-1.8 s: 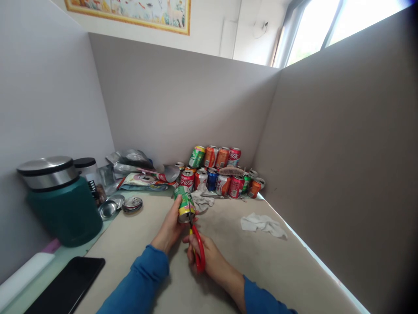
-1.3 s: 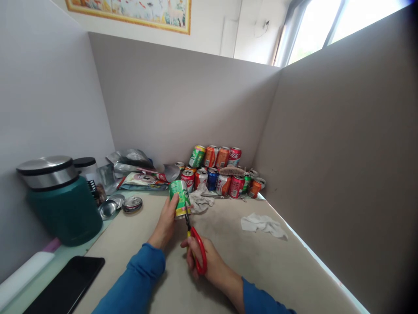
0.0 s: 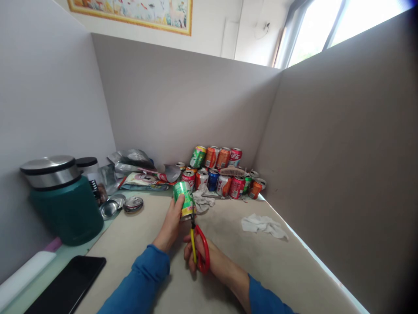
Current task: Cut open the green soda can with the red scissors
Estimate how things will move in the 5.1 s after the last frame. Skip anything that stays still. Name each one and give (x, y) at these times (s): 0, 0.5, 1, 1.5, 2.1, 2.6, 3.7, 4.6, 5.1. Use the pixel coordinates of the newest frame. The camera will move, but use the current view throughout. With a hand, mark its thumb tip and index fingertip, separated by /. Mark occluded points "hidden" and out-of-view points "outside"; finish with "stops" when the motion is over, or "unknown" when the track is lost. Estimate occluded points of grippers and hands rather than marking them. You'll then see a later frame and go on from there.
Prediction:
black smartphone: (69, 285) (69, 285) (69, 285) (69, 285) outside outside outside outside outside
left hand: (185, 194)/(188, 195) (182, 193)/(183, 187) (183, 194)/(186, 194) (184, 208)/(175, 200) (73, 299)/(60, 265) (79, 293)/(59, 261) (63, 308)/(47, 281) (181, 191)/(185, 190) (177, 195)/(183, 194)
right hand: (196, 232)/(183, 244) (188, 238)/(188, 250) (188, 234)/(189, 246) (190, 235)/(187, 246) (188, 238)/(190, 250) (188, 237)/(187, 249) (189, 238)/(189, 248) (187, 236)/(187, 245) (192, 240)/(185, 246)

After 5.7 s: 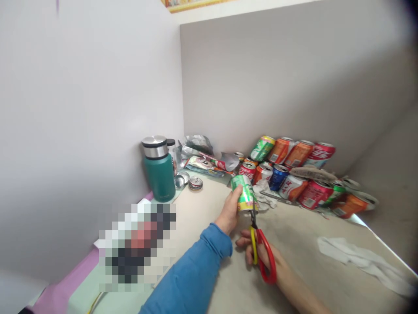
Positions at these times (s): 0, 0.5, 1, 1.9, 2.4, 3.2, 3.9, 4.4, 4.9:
green soda can: (244, 194) (246, 198) (248, 196) (248, 199) (244, 191) (252, 202) (250, 191) (252, 196) (250, 193)
left hand: (241, 184)/(248, 189) (245, 186)/(251, 195) (247, 185)/(255, 195) (250, 188)/(255, 199) (247, 184)/(246, 185) (250, 186)/(256, 199) (251, 185)/(250, 183) (253, 187)/(256, 193) (248, 186)/(251, 188)
right hand: (256, 240)/(240, 234) (265, 233)/(245, 234) (265, 241)/(244, 230) (260, 229)/(250, 236) (256, 232)/(246, 239) (265, 238)/(244, 232) (265, 251)/(245, 232) (270, 242)/(244, 231) (260, 234)/(244, 234)

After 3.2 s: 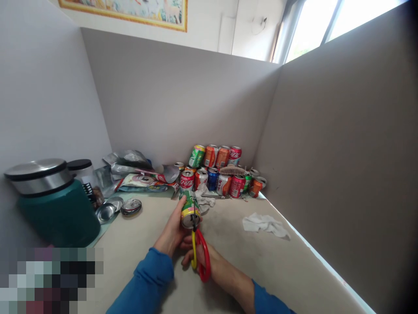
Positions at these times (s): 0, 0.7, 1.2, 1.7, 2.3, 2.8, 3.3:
green soda can: (189, 209) (184, 201) (188, 204) (185, 202) (182, 201) (185, 202) (186, 206)
left hand: (186, 195)/(194, 206) (183, 195)/(185, 192) (186, 195)/(192, 199) (181, 196)/(187, 196) (179, 196)/(182, 193) (183, 194)/(188, 195) (185, 194)/(192, 203)
right hand: (194, 244)/(183, 244) (193, 258)/(183, 244) (198, 245)/(182, 243) (192, 241)/(183, 247) (189, 244)/(183, 251) (190, 240)/(186, 251) (191, 236)/(187, 248)

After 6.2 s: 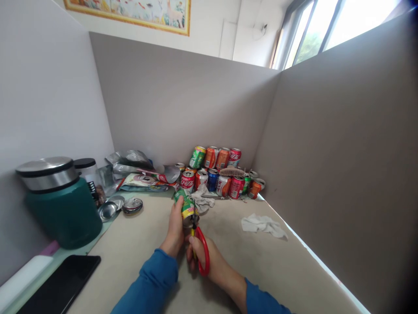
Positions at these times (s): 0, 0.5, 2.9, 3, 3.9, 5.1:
green soda can: (186, 206) hidden (178, 198) (178, 198) (183, 197) (181, 196)
right hand: (190, 235)/(187, 247) (189, 238)/(185, 245) (182, 246)/(184, 247) stops

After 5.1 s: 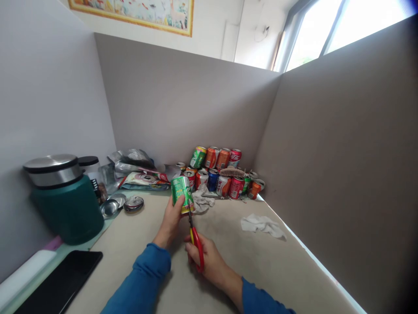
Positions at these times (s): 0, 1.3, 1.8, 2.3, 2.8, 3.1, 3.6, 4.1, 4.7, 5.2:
green soda can: (182, 194) (190, 194) (195, 189) (194, 188) (184, 196) (183, 200) (184, 203) (183, 200) (187, 202) (183, 197)
left hand: (185, 195)/(185, 192) (172, 193)/(183, 192) (170, 195)/(181, 195) (170, 195)/(182, 194) (174, 192)/(185, 191) (180, 193)/(187, 197) (182, 194)/(190, 200) (181, 193)/(189, 199) (185, 195)/(193, 203) (181, 193)/(187, 194)
right hand: (184, 244)/(185, 242) (189, 239)/(189, 241) (190, 239)/(191, 237) (189, 240)/(191, 238) (183, 245)/(185, 250) (180, 246)/(184, 248) (191, 234)/(181, 242) (194, 236)/(183, 240) (197, 232)/(183, 239) (186, 238)/(186, 251)

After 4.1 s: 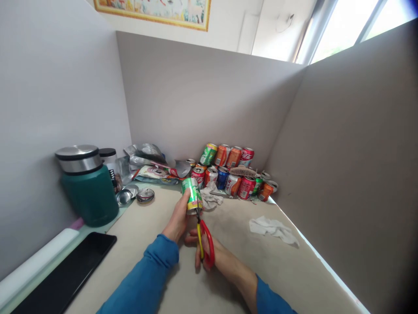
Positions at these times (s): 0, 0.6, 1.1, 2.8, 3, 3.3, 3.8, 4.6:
right hand: (202, 231)/(190, 234) (205, 227)/(190, 233) (193, 232)/(193, 244) (203, 232)/(191, 235) (203, 231)/(191, 237) (194, 231)/(194, 242) (190, 228)/(191, 238) (191, 228)/(191, 239)

